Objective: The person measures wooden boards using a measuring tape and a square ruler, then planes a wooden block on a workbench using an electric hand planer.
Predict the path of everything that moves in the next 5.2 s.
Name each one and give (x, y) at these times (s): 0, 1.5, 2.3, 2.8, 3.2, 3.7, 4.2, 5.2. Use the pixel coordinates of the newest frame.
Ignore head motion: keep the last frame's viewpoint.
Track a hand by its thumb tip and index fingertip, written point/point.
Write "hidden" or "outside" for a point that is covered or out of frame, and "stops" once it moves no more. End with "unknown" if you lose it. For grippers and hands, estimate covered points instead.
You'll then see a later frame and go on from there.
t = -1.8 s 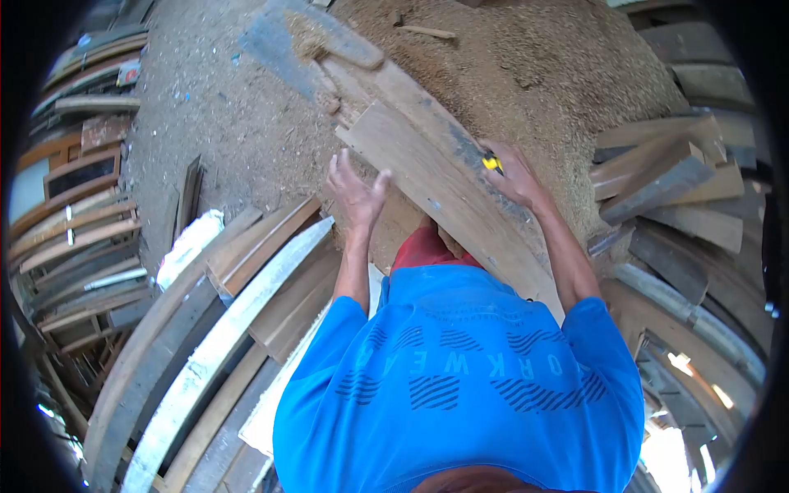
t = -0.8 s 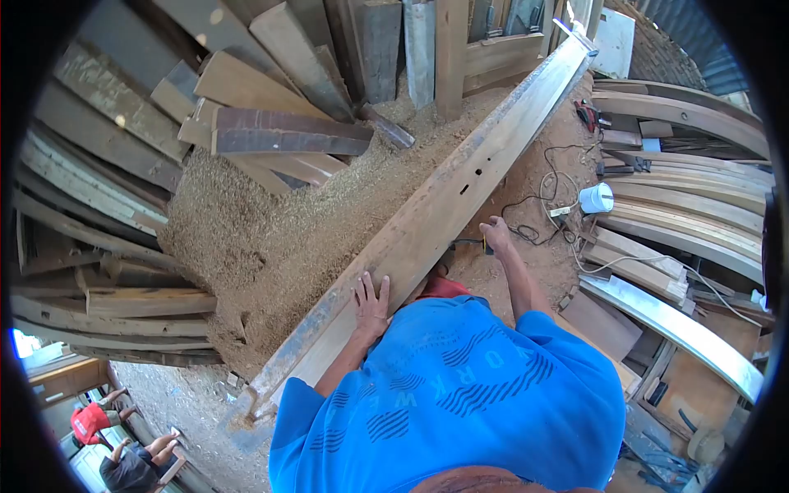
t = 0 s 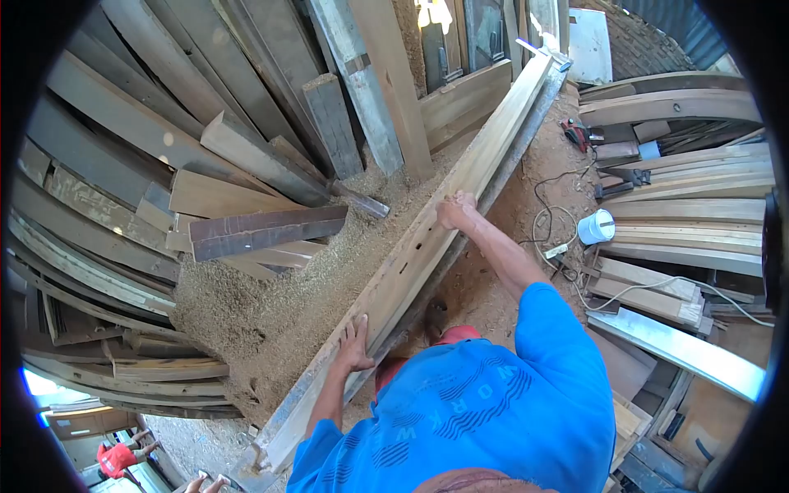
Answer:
yellow and black tape measure: hidden hidden hidden hidden hidden (471, 287) (439, 301) (437, 240)
long wooden board with a mortise slot: (417, 253) (403, 274) (417, 279) (406, 265) stops
left hand: (373, 364)/(363, 316) (359, 358)/(327, 320) (347, 366)/(343, 321) (338, 346)/(332, 333) (372, 321)/(363, 293) (398, 304)/(392, 280) (427, 302)/(426, 292) (392, 290)/(381, 282)
right hand: (450, 220)/(446, 215) (423, 237)/(415, 225) (468, 243)/(455, 227) (449, 223)/(441, 212) (455, 223)/(444, 209) (459, 276)/(456, 265) (429, 313)/(416, 276) (448, 239)/(436, 231)

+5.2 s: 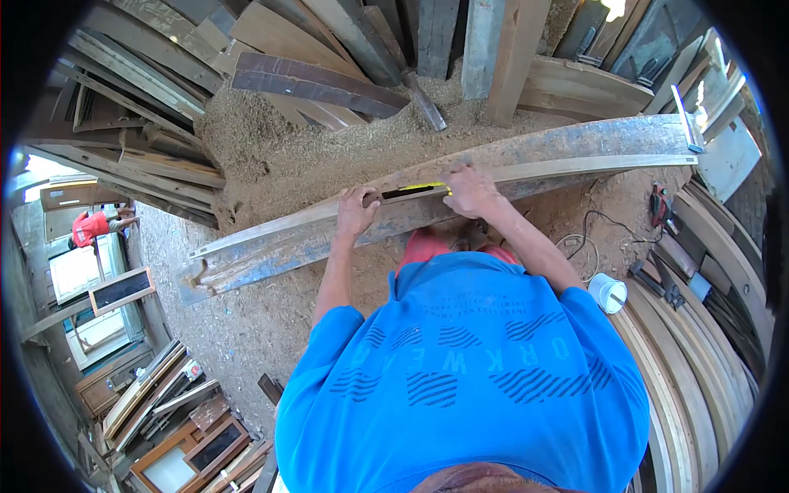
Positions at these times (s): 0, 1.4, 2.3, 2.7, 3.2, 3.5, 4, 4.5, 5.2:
yellow and black tape measure: (450, 190) (540, 181) (505, 311) (512, 338) (521, 344) (542, 338) (542, 338) (542, 338) hidden
long wooden board with a mortise slot: (411, 195) (475, 176) (473, 167) (502, 186) (531, 172) stops
short brown wooden block: hidden hidden hidden hidden (568, 364) (568, 367) (553, 358) (541, 357) (602, 176)
left hand: (377, 205)/(373, 192) (444, 190)/(451, 171) (455, 191)/(452, 167) (492, 242)/(507, 219) (494, 332)/(490, 322) (491, 313)/(487, 306) (484, 316)/(478, 311) (506, 293)/(505, 281) (582, 217)/(595, 172)
right hand: (453, 199)/(449, 183) (552, 176)/(560, 187) (528, 322)/(523, 322) (533, 350)/(535, 351) (542, 355)/(543, 354) (557, 371)/(561, 375) (548, 357)/(545, 362) (538, 361)/(536, 368) (600, 249)/(594, 227)

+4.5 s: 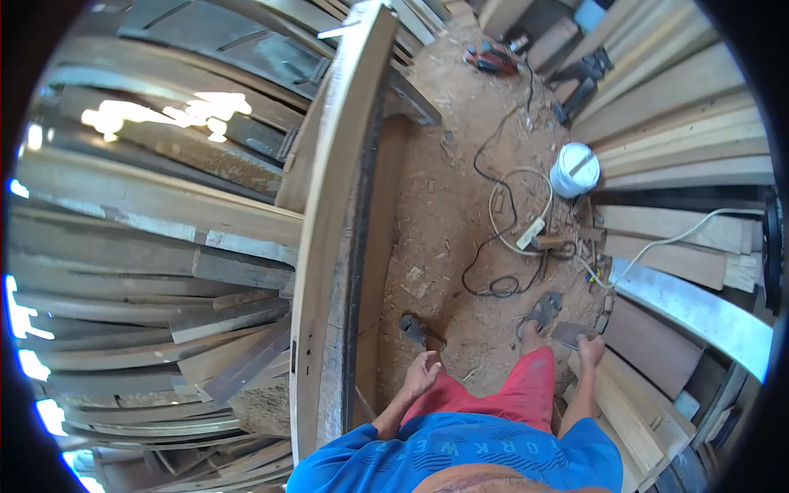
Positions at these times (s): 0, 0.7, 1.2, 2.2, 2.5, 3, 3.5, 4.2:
short brown wooden block: (573, 335) (238, 317) (208, 274) (231, 176) (235, 159) (222, 144) (215, 180) (299, 383)
metal square ruler with dark handle: (341, 30) (341, 30) (341, 30) (341, 30) (341, 30) (343, 33) (304, 69) (285, 327)
left hand: (438, 364)/(433, 353) (241, 369)/(232, 325) (200, 285)/(208, 270) (210, 181)/(226, 169) (223, 160)/(237, 157) (233, 138)/(234, 153) (224, 171)/(227, 187) (312, 398)/(320, 395)
right hand: (580, 336)/(593, 337) (278, 355)/(276, 340) (239, 306)/(246, 290) (277, 119)/(283, 109) (317, 44)/(324, 35) (370, 36)/(371, 31) (320, 75)/(322, 70) (301, 312)/(307, 303)

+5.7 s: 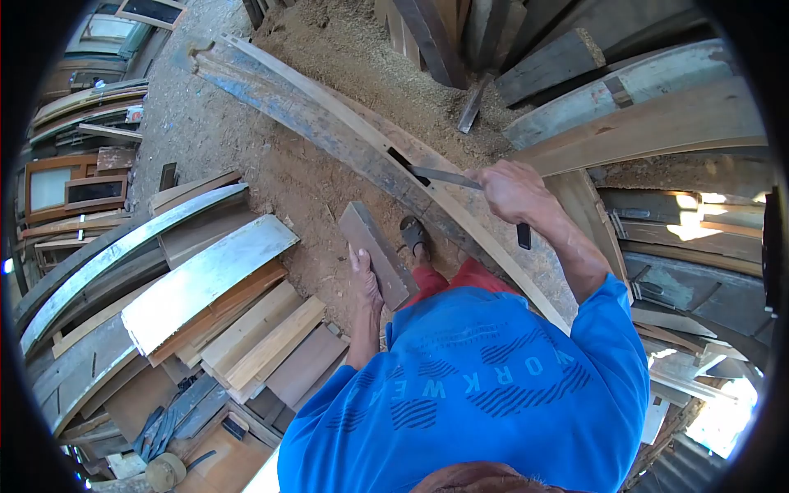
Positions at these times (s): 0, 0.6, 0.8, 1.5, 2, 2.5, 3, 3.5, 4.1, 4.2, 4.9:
short brown wooden block: (375, 255) (337, 253) (335, 244) (357, 218) (335, 212) (318, 218) (282, 235) (295, 229) (335, 186) (338, 183) (324, 189)
metal square ruler with dark handle: (466, 182) (394, 155) (405, 168) (430, 158) (434, 174) (374, 171) (333, 227) (343, 230) stops
left hand: (363, 250)/(356, 237) (324, 248)/(316, 236) (325, 238)/(320, 228) (350, 209)/(355, 206) (329, 205)/(330, 202) (305, 210)/(314, 206) (287, 240)/(268, 227) (281, 228)/(281, 208) (332, 210)/(312, 181) (332, 217)/(322, 181) (311, 220)/(308, 185)
right hand: (493, 190)/(471, 174) (407, 145)/(413, 146) (424, 160)/(425, 158) (452, 183)/(450, 175) (464, 180)/(463, 173) (406, 207)/(404, 196) (352, 243)/(356, 239) (369, 211)/(373, 203) (353, 199)/(356, 193) (366, 188)/(353, 203) (353, 190)/(338, 208)

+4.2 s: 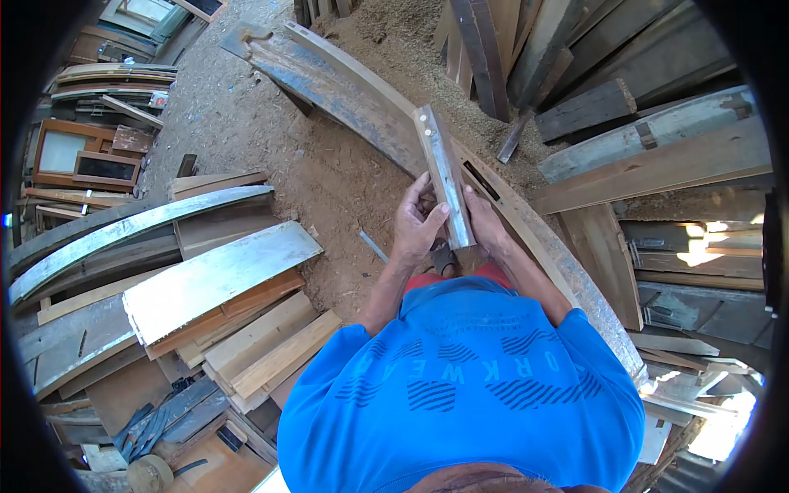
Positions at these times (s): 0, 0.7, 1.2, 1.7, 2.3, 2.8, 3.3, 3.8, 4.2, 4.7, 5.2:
long wooden board with a mortise slot: (485, 184) (485, 184) (485, 184) (480, 183) (513, 197) (532, 207) (527, 208) (531, 209) (532, 209) (534, 207) (482, 89)
short brown wooden block: (444, 179) (436, 180) (407, 202) (423, 199) (462, 205) (469, 206) (463, 196) (465, 195) (465, 200) (466, 204) (398, 168)
left hand: (449, 205)/(432, 173) (433, 204)/(420, 173) (412, 201)/(418, 185) (433, 203)/(431, 191) (469, 207)/(468, 194) (480, 206)/(474, 200) (476, 196)/(453, 191) (490, 218)/(456, 222) (481, 224)/(476, 218) (462, 223)/(481, 207) (432, 208)/(394, 189)
right hand: (466, 189)/(444, 203) (462, 186)/(437, 203) (430, 222)/(425, 218) (533, 267)/(548, 243) (566, 281)/(572, 260) (577, 290)/(585, 269) (573, 285)/(581, 268) (575, 263)/(580, 245) (573, 256)/(577, 240) (564, 235)/(567, 219) (457, 202)/(458, 185)

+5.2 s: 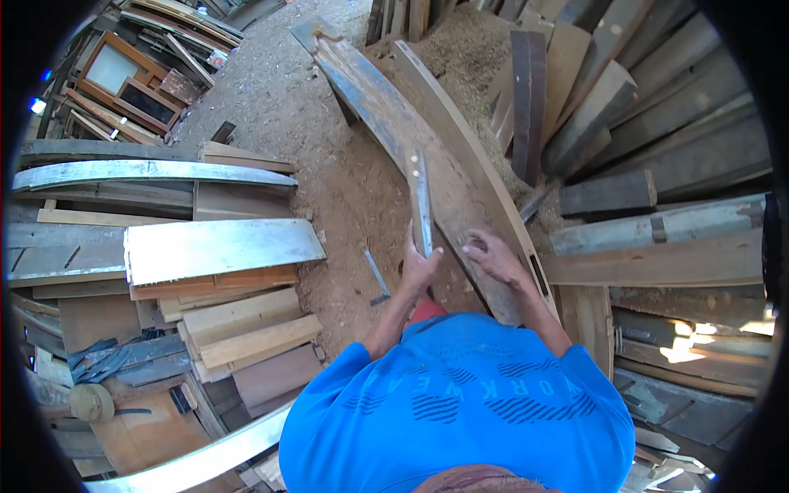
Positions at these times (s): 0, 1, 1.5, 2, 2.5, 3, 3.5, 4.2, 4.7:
short brown wooden block: (420, 203) (347, 99) (333, 58) (307, 49) (321, 39) (316, 51) hidden hidden hidden
left hand: (440, 249)/(411, 221) (322, 245)/(316, 241) (307, 180)/(308, 185) (299, 142)/(296, 147) (314, 183)/(312, 189) (341, 215)/(346, 222) (392, 247)/(401, 249) (405, 275)/(412, 273) (419, 243)/(423, 245)
right hand: (464, 250)/(470, 234) (351, 110)/(357, 111) (337, 67)/(348, 65) (318, 45)/(313, 57) (326, 49)/(336, 44) (302, 89)/(301, 82) (159, 204)/(180, 249) (107, 168)/(128, 181) (127, 219)/(102, 216)

